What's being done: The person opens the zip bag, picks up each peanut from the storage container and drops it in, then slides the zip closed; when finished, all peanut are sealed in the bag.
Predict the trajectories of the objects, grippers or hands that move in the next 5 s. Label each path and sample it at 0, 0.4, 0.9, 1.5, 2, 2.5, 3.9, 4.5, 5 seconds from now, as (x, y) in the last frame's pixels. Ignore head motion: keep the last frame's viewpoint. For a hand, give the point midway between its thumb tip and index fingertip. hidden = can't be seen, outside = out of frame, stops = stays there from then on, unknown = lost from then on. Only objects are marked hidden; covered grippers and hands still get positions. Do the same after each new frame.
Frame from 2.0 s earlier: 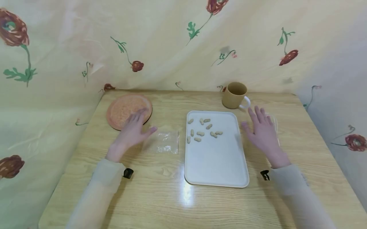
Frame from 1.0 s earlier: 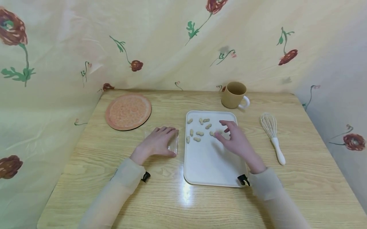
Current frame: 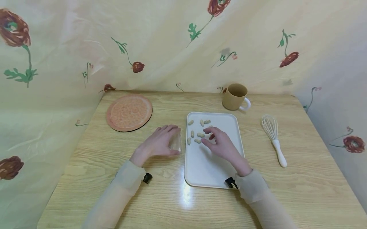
clear plastic zip bag: (168, 142) (175, 139) (183, 139) (185, 140) (183, 142) (179, 143) stops
left hand: (187, 141) (193, 138) (200, 137) (199, 130) (195, 134) (196, 138) (193, 142) (193, 140) (188, 139)
right hand: (209, 136) (201, 137) (199, 137) (200, 138) (198, 139) (193, 143) (193, 144) (194, 140) (196, 140)

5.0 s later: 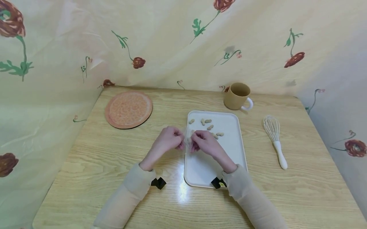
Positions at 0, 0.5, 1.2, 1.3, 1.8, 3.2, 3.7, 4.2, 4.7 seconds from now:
left hand: (189, 139) (185, 142) (183, 145) (183, 145) (184, 141) (196, 141) (193, 142) stops
right hand: (197, 140) (199, 141) (201, 142) (201, 142) (202, 141) (200, 142) (206, 138) (223, 128) (228, 135)

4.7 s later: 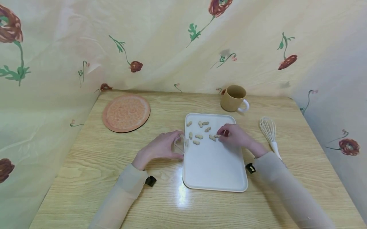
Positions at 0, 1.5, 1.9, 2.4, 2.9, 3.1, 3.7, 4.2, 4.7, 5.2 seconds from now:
peanut in shell: (217, 136) (195, 135) (188, 139) (185, 141) (182, 142) hidden hidden hidden hidden hidden
right hand: (225, 136) (201, 138) (194, 142) (193, 144) (191, 144) (191, 144) (198, 140) (213, 133) (218, 137) (218, 138)

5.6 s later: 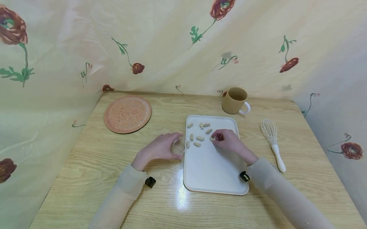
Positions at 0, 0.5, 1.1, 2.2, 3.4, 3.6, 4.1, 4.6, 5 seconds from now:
peanut in shell: (213, 139) (212, 138) (199, 138) (180, 141) hidden hidden hidden hidden hidden
right hand: (219, 141) (218, 139) (205, 139) (189, 146) (204, 139) (209, 135) (215, 131) stops

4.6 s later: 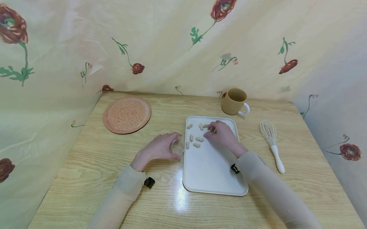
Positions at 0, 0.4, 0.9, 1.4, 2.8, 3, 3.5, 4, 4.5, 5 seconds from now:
peanut in shell: (209, 132) (209, 132) (209, 132) (204, 135) (180, 144) (180, 143) (178, 144) hidden hidden hidden
right hand: (212, 133) (213, 133) (214, 134) (209, 137) (188, 148) (188, 149) (187, 149) (187, 149) (194, 140) (210, 126)

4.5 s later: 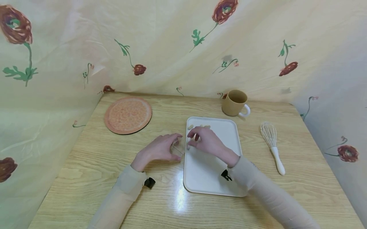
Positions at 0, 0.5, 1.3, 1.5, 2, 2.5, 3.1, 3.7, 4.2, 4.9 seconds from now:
peanut in shell: hidden hidden (206, 127) (206, 127) (207, 126) (197, 132) (183, 144) (179, 146) hidden hidden
right hand: (195, 141) (211, 127) (214, 127) (214, 127) (215, 127) (205, 133) (193, 146) (190, 150) (191, 149) (199, 136)

